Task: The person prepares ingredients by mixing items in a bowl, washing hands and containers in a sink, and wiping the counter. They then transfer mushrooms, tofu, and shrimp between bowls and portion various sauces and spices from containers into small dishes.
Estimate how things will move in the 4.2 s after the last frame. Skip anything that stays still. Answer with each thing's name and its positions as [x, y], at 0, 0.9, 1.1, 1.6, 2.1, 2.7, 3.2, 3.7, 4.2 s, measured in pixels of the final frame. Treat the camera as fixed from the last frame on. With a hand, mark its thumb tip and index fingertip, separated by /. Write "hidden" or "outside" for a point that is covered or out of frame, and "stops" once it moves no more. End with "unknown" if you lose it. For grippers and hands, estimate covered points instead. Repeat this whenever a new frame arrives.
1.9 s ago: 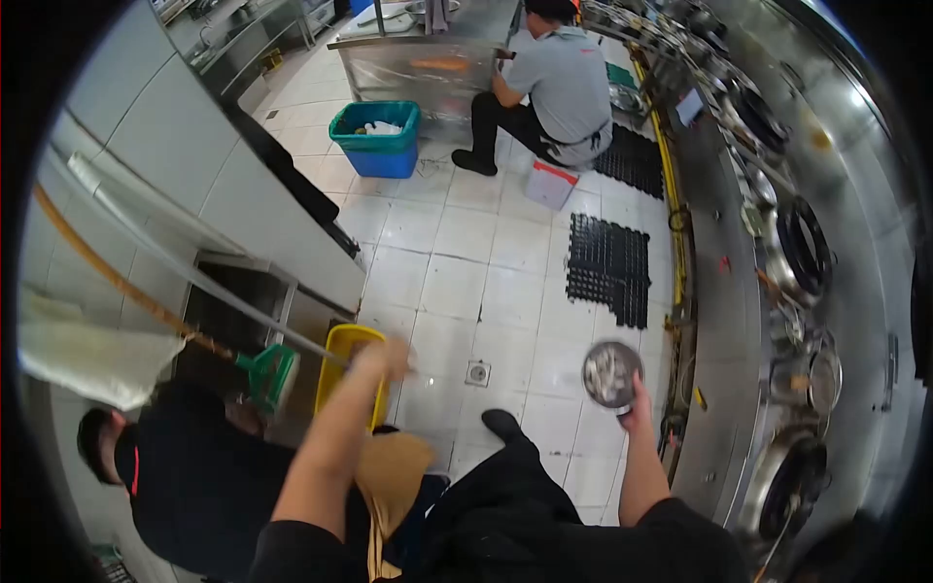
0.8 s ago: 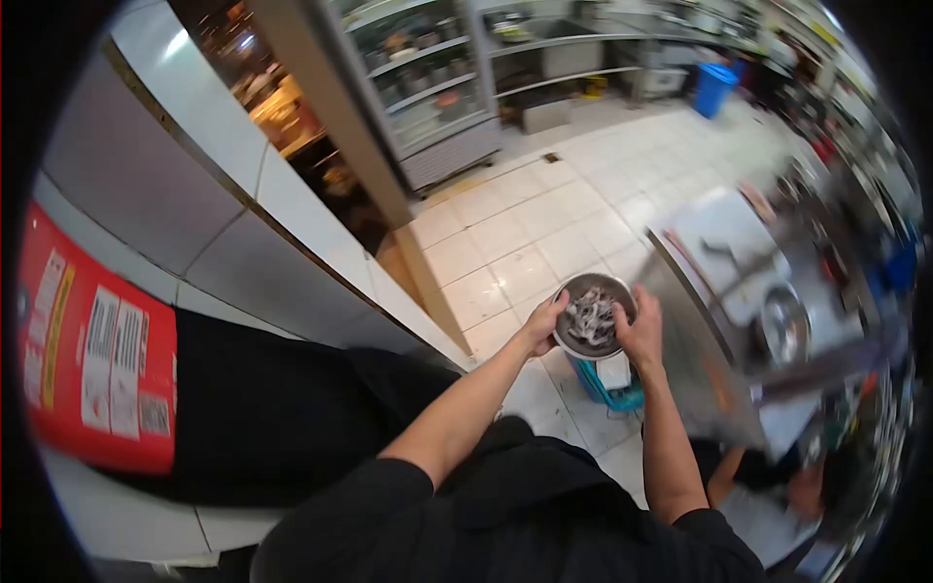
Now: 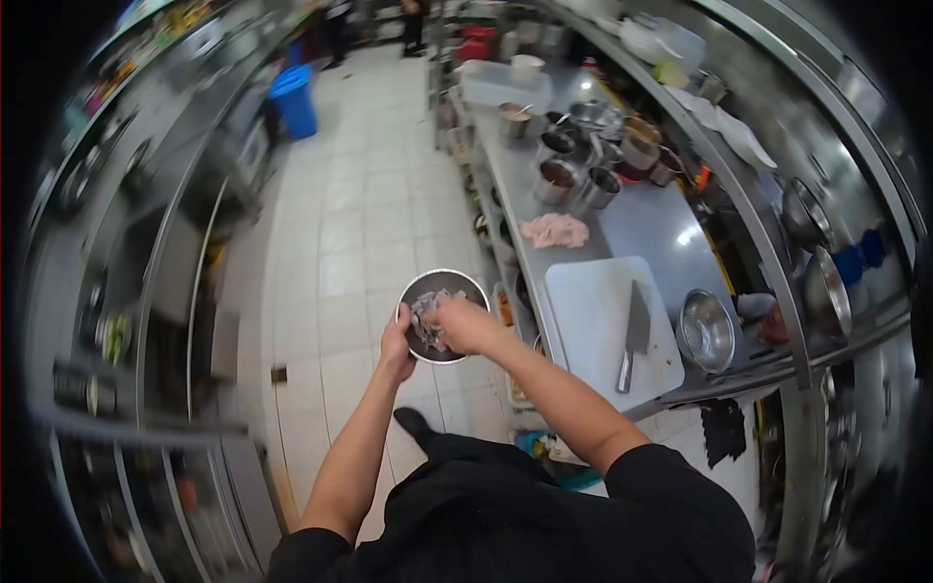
small steel mixing bowl: [443, 316] [374, 63] [386, 33] [426, 47] [453, 38] [447, 21] [389, 43] [373, 46] [416, 81]
raw squid pieces: [432, 318] [374, 66] [390, 35] [428, 47] [452, 39] [446, 22] [390, 43] [373, 46] [416, 83]
squeeze bottle of brown sauce: hidden hidden [509, 25] [538, 41] [466, 33] [475, 38] [496, 50] stops
left hand: [401, 304]/[419, 301] [359, 55]/[367, 60] [375, 24]/[382, 29] [419, 37]/[423, 44] [449, 30]/[454, 37] [441, 15]/[448, 21] [384, 34]/[387, 42] [371, 35]/[375, 43] [417, 67]/[421, 80]
right hand: [442, 339]/[426, 327] [422, 30]/[423, 31] [511, 25]/[515, 25] [528, 39]/[538, 39] [458, 29]/[466, 31] [463, 28]/[479, 28] [480, 39]/[494, 39] [383, 125]/[394, 132] [512, 105]/[519, 110]

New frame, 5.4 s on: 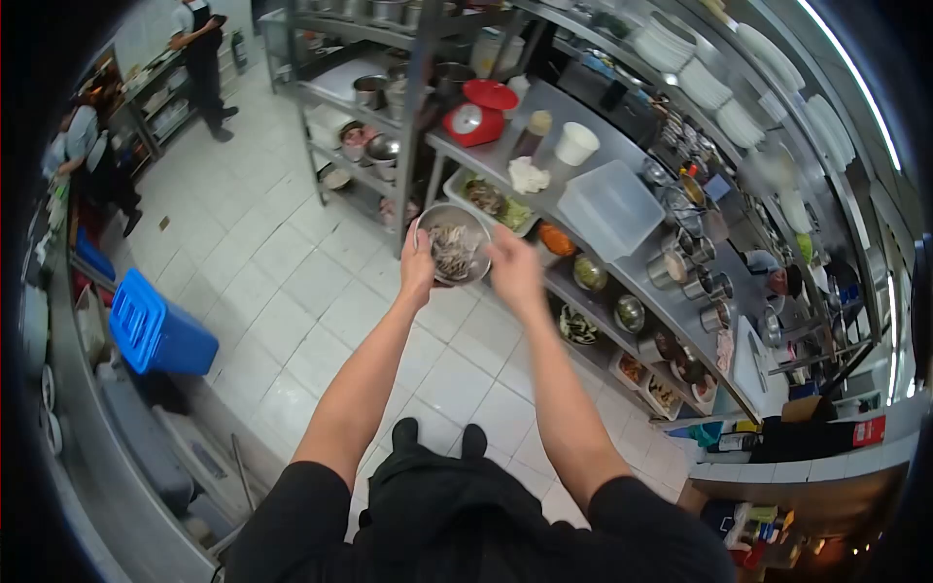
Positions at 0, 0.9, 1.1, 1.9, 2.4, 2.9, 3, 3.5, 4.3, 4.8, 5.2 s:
small steel mixing bowl: [450, 245] [272, 184] [260, 143] [256, 91] [280, 121] [293, 118] [295, 111] [291, 121] [268, 150] [261, 157] [265, 157]
raw squid pieces: [452, 249] [264, 190] [251, 145] [251, 96] [269, 123] [288, 123] [303, 113] [325, 116] [339, 119] [338, 109] [344, 122]
left hand: [421, 227]/[418, 216] [248, 184]/[254, 185] [240, 146]/[247, 148] [241, 87]/[246, 91] [257, 124]/[261, 128] [280, 114]/[281, 117] [285, 109]/[286, 111] [278, 123]/[285, 122] [255, 153]/[260, 150] [247, 161]/[253, 159] [251, 160]/[257, 159]
right hand: [561, 228]/[563, 221] [267, 191]/[263, 186] [256, 149]/[251, 140] [258, 98]/[256, 96] [271, 124]/[267, 120] [295, 130]/[292, 128] [306, 118]/[304, 118] [329, 122]/[331, 118] [340, 120]/[341, 116] [346, 97]/[349, 90] [342, 118]/[343, 117]

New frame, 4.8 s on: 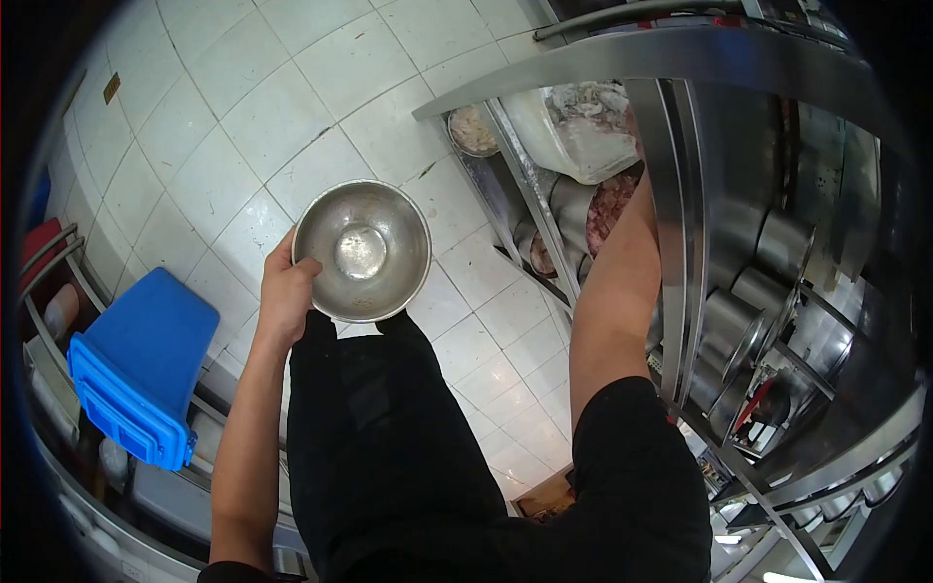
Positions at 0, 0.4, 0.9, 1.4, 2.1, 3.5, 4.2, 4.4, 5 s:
small steel mixing bowl: [362, 251] [374, 242] [391, 230] [405, 232] [431, 202] [476, 181] [503, 189] [484, 199] [481, 209]
raw squid pieces: [590, 105] [570, 117] [588, 118] [576, 120] [587, 123] [462, 175] [491, 184] [474, 193] [471, 196]
left hand: [317, 268]/[325, 223] [328, 256]/[335, 214] [349, 239]/[356, 193] [360, 238]/[369, 190] [379, 212]/[387, 165] [423, 194]/[432, 143] [456, 204]/[453, 151] [437, 217]/[433, 169] [433, 216]/[424, 179]
right hand: [635, 113]/[645, 88] [574, 104]/[568, 83] [587, 113]/[580, 80] [585, 115]/[584, 85] [614, 116]/[616, 94] [600, 111]/[618, 107] [563, 103]/[574, 93] [551, 91]/[562, 80] [591, 109]/[601, 101]

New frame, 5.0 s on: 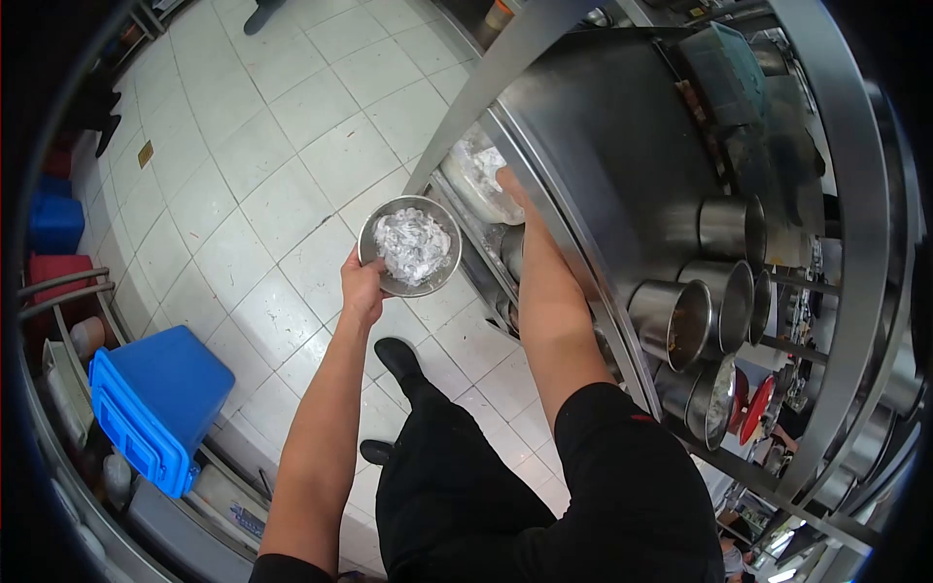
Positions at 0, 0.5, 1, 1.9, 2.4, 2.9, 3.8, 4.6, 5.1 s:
small steel mixing bowl: [410, 246] [414, 246] [527, 486] [656, 579] [746, 498] [752, 498] hidden hidden hidden
raw squid pieces: [411, 243] [411, 245] [490, 446] [649, 569] [745, 493] hidden hidden hidden hidden
left hand: [384, 262]/[377, 235] [390, 272]/[381, 235] [481, 463]/[489, 424] [650, 568]/[659, 559] [743, 496]/[746, 485] [741, 504]/[742, 500] outside outside outside
right hand: [505, 160]/[517, 153] [524, 188]/[531, 178] [504, 443]/[494, 419] [668, 570]/[671, 566] [669, 577]/[667, 577] [648, 572]/[649, 571] [603, 565]/[599, 560] outside outside

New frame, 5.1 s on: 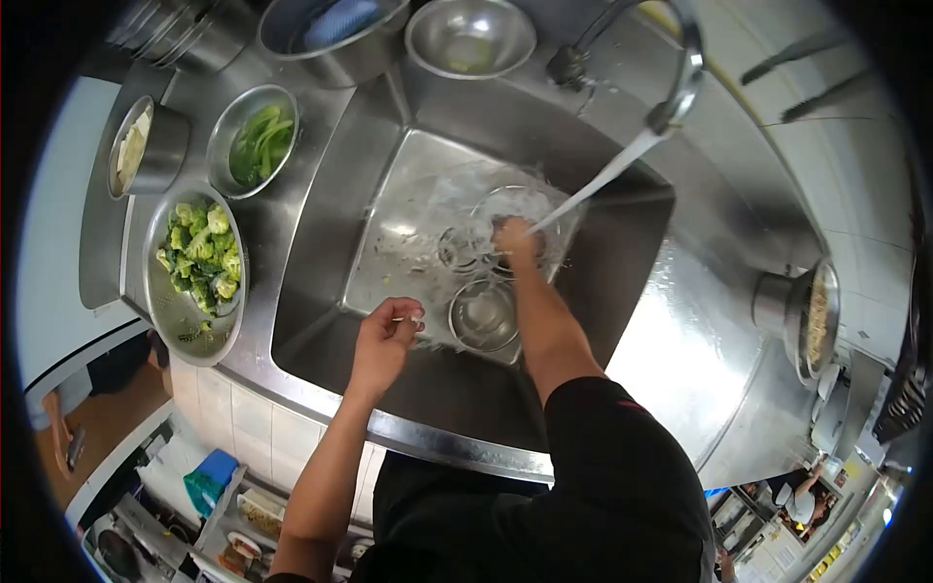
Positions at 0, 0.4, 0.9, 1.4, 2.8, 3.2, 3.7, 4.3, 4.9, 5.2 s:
left hand: [417, 314]/[420, 307] [535, 210]/[553, 227] [584, 162]/[603, 170] [570, 202]/[568, 211] [376, 540]/[349, 515] outside outside outside outside outside
right hand: [491, 232]/[492, 227] [537, 175]/[530, 188] [571, 158]/[571, 152] [527, 161]/[528, 158] [259, 561]/[228, 492] [317, 552]/[305, 549] outside outside outside outside

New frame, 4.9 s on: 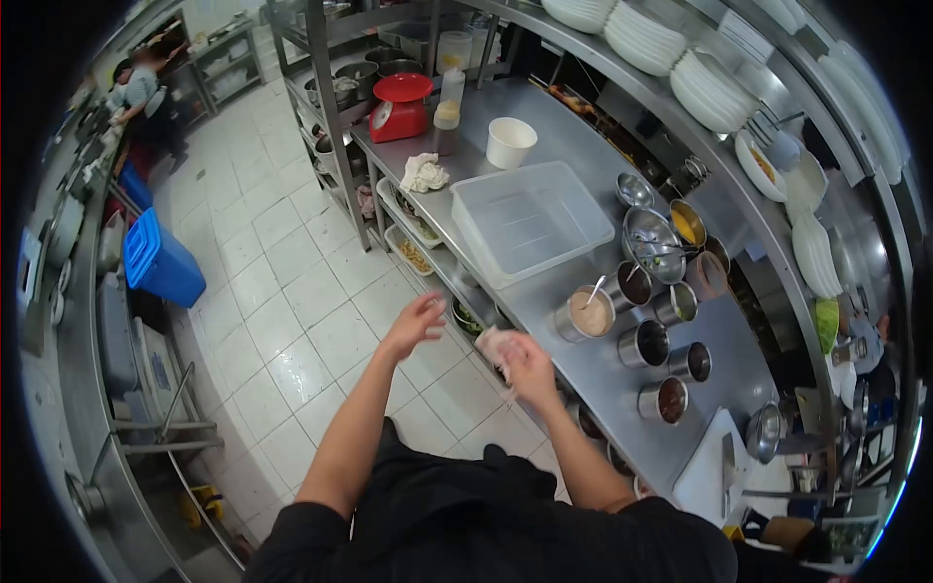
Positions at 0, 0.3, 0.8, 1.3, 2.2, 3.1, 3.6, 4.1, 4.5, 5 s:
pink cloth: [499, 350] [411, 345] [259, 306] hidden hidden [428, 157] [466, 172] [466, 172] [466, 172] hidden
white paper cup: [510, 143] [510, 143] [510, 143] [510, 143] [502, 121] [703, 416] [546, 187] hidden hidden hidden
left hand: [442, 303]/[442, 297] [361, 320]/[379, 336] [273, 265]/[279, 274] unknown
right hand: [506, 349]/[505, 338] [424, 304]/[428, 297] [581, 205]/[595, 197] unknown

